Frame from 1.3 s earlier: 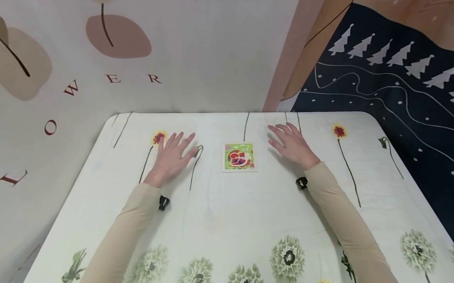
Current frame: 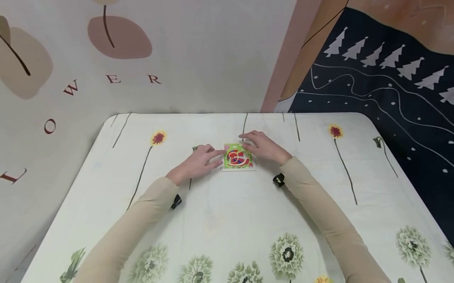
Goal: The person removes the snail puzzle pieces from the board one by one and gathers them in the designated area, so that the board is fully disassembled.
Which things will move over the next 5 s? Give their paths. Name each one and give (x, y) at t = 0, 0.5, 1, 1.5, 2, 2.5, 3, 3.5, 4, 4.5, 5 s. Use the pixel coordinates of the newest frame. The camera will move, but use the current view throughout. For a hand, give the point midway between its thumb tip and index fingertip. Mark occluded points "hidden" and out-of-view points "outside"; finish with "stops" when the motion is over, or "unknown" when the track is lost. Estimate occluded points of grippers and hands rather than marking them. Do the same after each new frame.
right hand: (235, 141) (228, 148) (224, 148) stops

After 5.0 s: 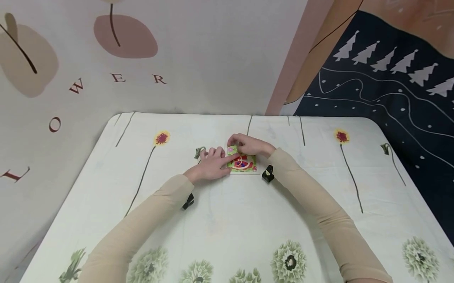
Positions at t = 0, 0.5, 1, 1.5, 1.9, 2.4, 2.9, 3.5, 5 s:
green corner puzzle piece with pink flower: (233, 149) (233, 148) (234, 148) (237, 147) (242, 146) (250, 145) (258, 144) (266, 145) (271, 145)
right hand: (227, 148) (226, 145) (228, 144) (232, 142) (237, 142) (246, 140) (254, 139) (262, 139) (267, 139)

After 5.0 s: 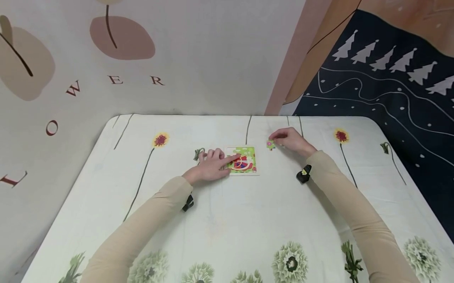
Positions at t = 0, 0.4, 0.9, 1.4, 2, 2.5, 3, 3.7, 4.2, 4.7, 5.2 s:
right hand: (266, 139) (267, 136) (259, 134) (251, 136) (243, 139) (236, 144) (231, 148) (232, 150) (234, 148) (235, 146) (239, 142)

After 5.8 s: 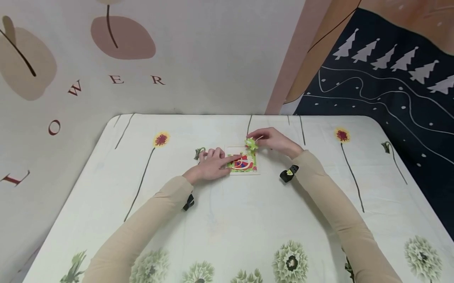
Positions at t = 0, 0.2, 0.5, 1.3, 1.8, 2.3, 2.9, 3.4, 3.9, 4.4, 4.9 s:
green edge puzzle piece: (251, 144) (253, 144) (258, 144) (270, 144) (281, 143) (282, 143) stops
right hand: (245, 139) (249, 140) (253, 140) (266, 140) (276, 139) (278, 139) (278, 140) (278, 141) (279, 138) (269, 139) (256, 143)

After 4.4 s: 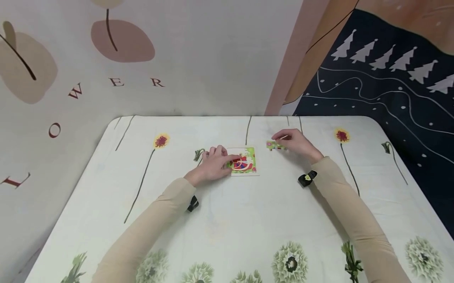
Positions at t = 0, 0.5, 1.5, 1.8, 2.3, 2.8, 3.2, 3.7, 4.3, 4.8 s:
light green corner puzzle piece: (250, 151) (250, 151) (250, 151) (250, 152) (250, 151) (250, 151) (252, 151) (257, 150) (269, 151) (278, 149)
right hand: (269, 140) (256, 144) (246, 149) (246, 149) (246, 148) (247, 147) (249, 147) (255, 146) (267, 146) (277, 144)

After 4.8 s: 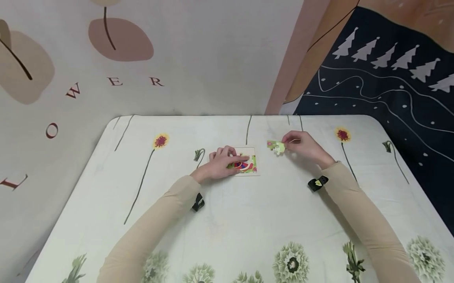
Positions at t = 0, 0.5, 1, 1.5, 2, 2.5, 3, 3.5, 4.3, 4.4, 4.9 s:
light green corner puzzle piece: (279, 149) (289, 148) (294, 146) stops
right hand: (278, 143) (287, 144) (292, 142) (292, 142) (292, 142) (292, 141) (280, 145) (265, 150) (249, 156) stops

